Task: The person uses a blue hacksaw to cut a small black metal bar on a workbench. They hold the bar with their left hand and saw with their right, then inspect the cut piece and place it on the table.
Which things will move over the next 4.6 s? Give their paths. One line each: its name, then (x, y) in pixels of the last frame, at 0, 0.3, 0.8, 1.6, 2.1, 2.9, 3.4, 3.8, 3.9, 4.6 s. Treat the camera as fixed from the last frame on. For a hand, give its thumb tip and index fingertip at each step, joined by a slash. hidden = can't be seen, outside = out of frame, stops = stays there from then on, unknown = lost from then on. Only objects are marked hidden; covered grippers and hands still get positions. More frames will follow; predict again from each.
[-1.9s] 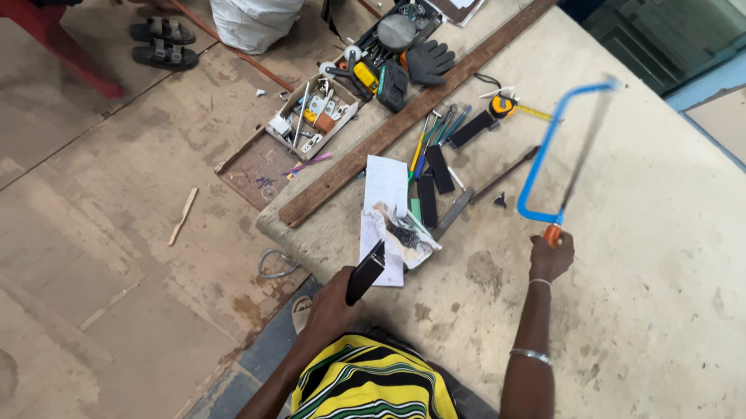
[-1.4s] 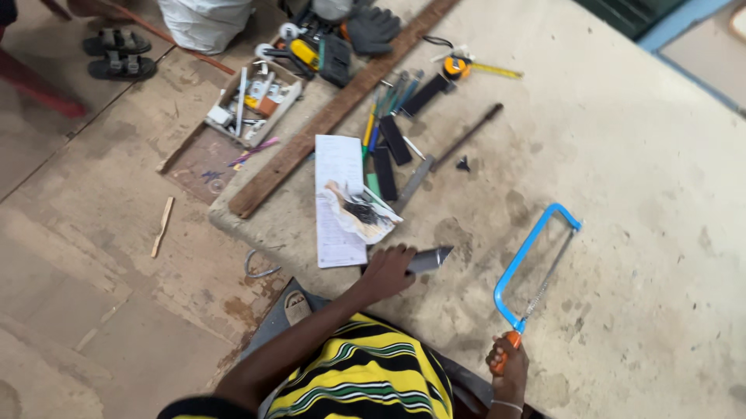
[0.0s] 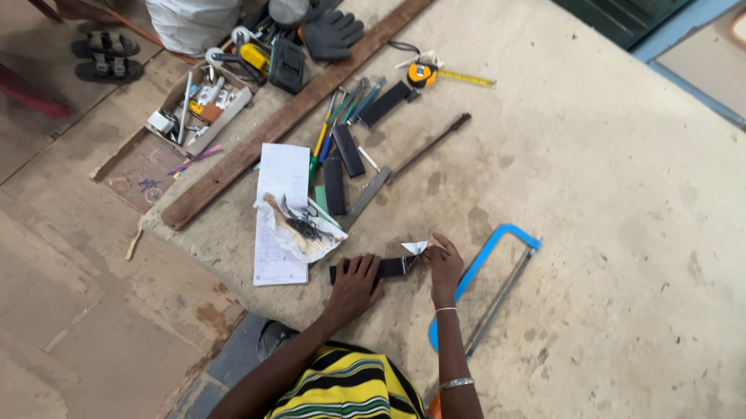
blue hacksaw with orange handle: (463, 286) (463, 286) (463, 286) (463, 286) (463, 286) (460, 280) (452, 254) (442, 242) (442, 242) (445, 247)
black metal bar with angled tip: (371, 270) (370, 276) (376, 272) (381, 275) (378, 271) (399, 237) stops
small white triangular scrap: (415, 247) (418, 258) (423, 308) hidden hidden hidden hidden hidden hidden hidden
left hand: (381, 285)/(375, 258) (380, 291)/(374, 263) (383, 288)/(377, 260) (391, 292)/(384, 266) (390, 283)/(383, 259) (417, 256)/(421, 236) (416, 257)/(419, 232) stops
right hand: (431, 245)/(432, 235) (435, 257)/(434, 250) (422, 302)/(416, 291) (295, 105)/(294, 92) (459, 323)/(499, 319) (460, 362)/(469, 350) (421, 318)/(421, 307) (413, 306)/(416, 295) stops

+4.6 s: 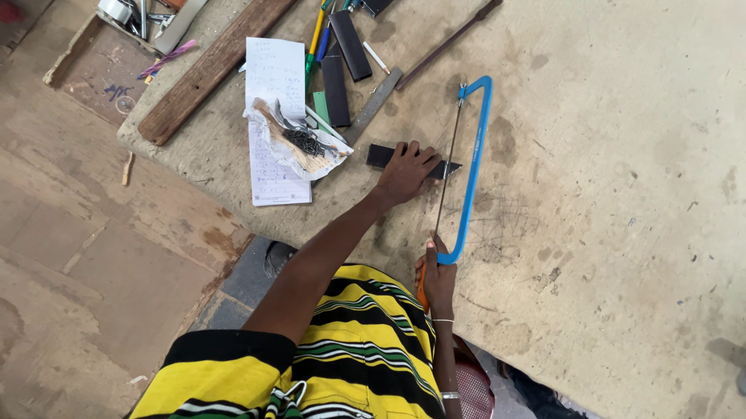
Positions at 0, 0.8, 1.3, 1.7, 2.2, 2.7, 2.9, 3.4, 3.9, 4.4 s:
blue hacksaw with orange handle: (471, 183) (475, 183) (459, 164) (468, 169) (520, 176) (513, 190) (489, 184) (478, 174) (463, 179) (476, 184)
black metal bar with angled tip: (413, 162) (413, 166) (413, 172) (414, 172) (408, 178) (400, 199) (401, 198) (400, 201) stops
left hand: (430, 184)/(437, 156) (431, 186)/(437, 160) (432, 192)/(438, 167) (429, 191)/(438, 167) (429, 198)/(433, 173) (410, 208)/(418, 199) (413, 205)/(419, 197) (415, 206)/(422, 199) (415, 221)/(420, 198) (420, 214)/(421, 198)
right hand: (430, 244)/(430, 231) (423, 261)/(438, 245) (421, 264)/(431, 248) (421, 266)/(431, 250) (457, 266)/(467, 250) (446, 274)/(452, 260) (439, 273)/(445, 259) stops

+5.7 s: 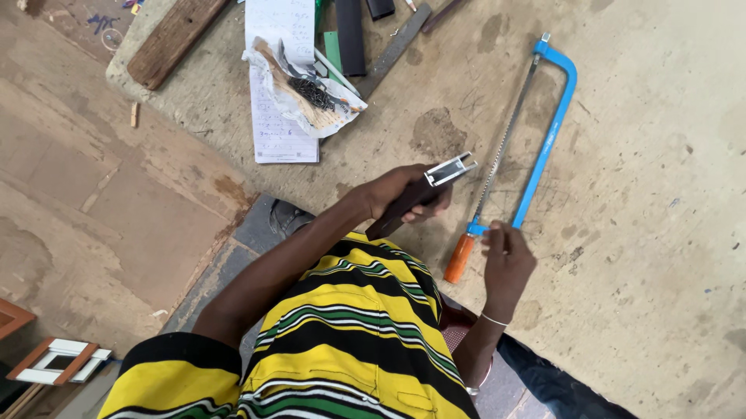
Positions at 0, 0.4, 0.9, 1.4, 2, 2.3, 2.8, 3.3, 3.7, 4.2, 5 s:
black metal bar with angled tip: (420, 194) (430, 221) (403, 223) (420, 245) (422, 251) (425, 252) (399, 217) (391, 205) (388, 207) (391, 215) (383, 141)
left hand: (440, 167)/(437, 210) (464, 198)/(440, 225) (451, 245)/(432, 220) (444, 269)/(431, 230) (443, 267)/(435, 243) (442, 268)/(430, 248) (407, 223)/(408, 201) (398, 214)/(400, 187) (386, 211)/(400, 189) (402, 227)/(408, 202) (403, 148)/(399, 106)
right hand: (496, 225)/(491, 223) (488, 212)/(487, 190) (495, 225)/(468, 215) (517, 257)/(473, 230) (524, 259)/(482, 234) (521, 257)/(482, 238) (481, 213)/(452, 193) (450, 205)/(442, 193) (453, 211)/(439, 204) (455, 207)/(442, 217) (411, 190)/(406, 186)

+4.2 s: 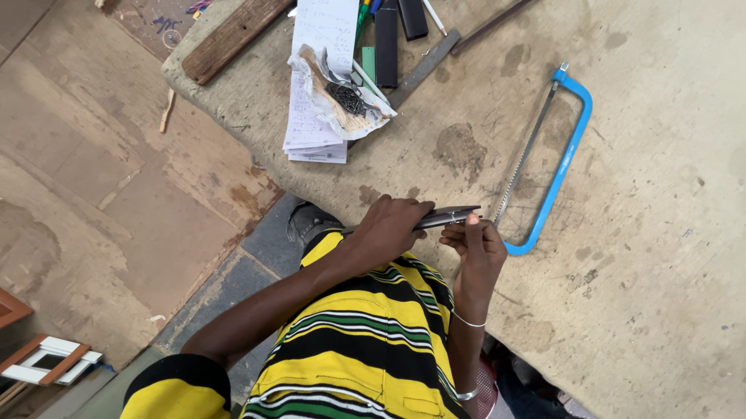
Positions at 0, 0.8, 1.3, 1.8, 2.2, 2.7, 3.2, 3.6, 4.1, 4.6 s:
black metal bar with angled tip: (413, 222) (404, 158) (400, 157) (404, 157) (404, 154) (404, 157) (406, 158) (404, 159) (416, 161) (418, 164)
left hand: (422, 235)/(429, 212) (423, 166)/(423, 127) (422, 166)/(417, 133) (425, 165)/(420, 135) (425, 164)/(420, 132) (426, 166)/(420, 137) (428, 163)/(420, 136) (429, 169)/(427, 149) (429, 163)/(440, 150) (442, 175)/(438, 160)
right hand: (475, 217)/(462, 227) (436, 195)/(431, 192) (213, 297)/(228, 281) (255, 288)/(252, 276) (242, 320)/(245, 307) (254, 305)/(255, 290) (254, 305)/(258, 286) (243, 320)/(251, 303) (459, 216)/(468, 208) (470, 235)/(463, 227)

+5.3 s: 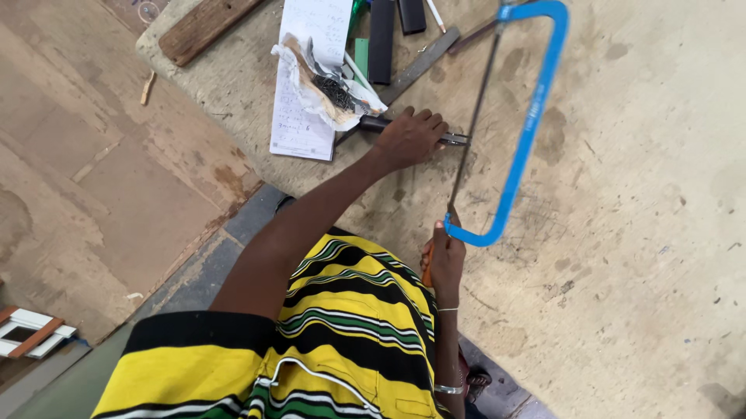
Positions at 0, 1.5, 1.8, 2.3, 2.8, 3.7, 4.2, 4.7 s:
blue hacksaw with orange handle: (526, 140) (500, 148) (497, 151) (553, 143) (498, 145) (493, 140) (496, 123) (492, 132)
black metal bar with angled tip: (414, 132) (420, 135) (421, 136) (416, 164) (415, 157) stops
left hand: (441, 147)/(440, 129) (448, 149)/(446, 131) (445, 149)/(444, 133) (436, 166)/(441, 153) (441, 170)/(440, 155) (437, 163)/(438, 155) stops
right hand: (439, 222)/(449, 203) (435, 236)/(448, 217) (438, 236)/(453, 218) (464, 217)/(467, 208) (438, 230)/(429, 244) (436, 223)/(434, 239) (438, 211)/(435, 228) (435, 219)/(433, 237)

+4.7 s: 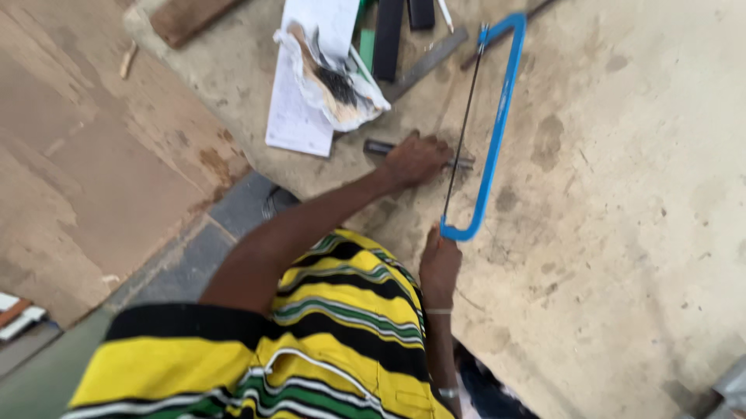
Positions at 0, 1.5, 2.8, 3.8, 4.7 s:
blue hacksaw with orange handle: (495, 142) (524, 140) (502, 146) (493, 156) (494, 146)
black metal bar with angled tip: (417, 155) (419, 160) (419, 159) (419, 161) (420, 170)
left hand: (442, 170)/(445, 160) (438, 171)/(448, 158) (444, 176)/(444, 161) (444, 175)/(448, 160) (444, 185)/(451, 172)

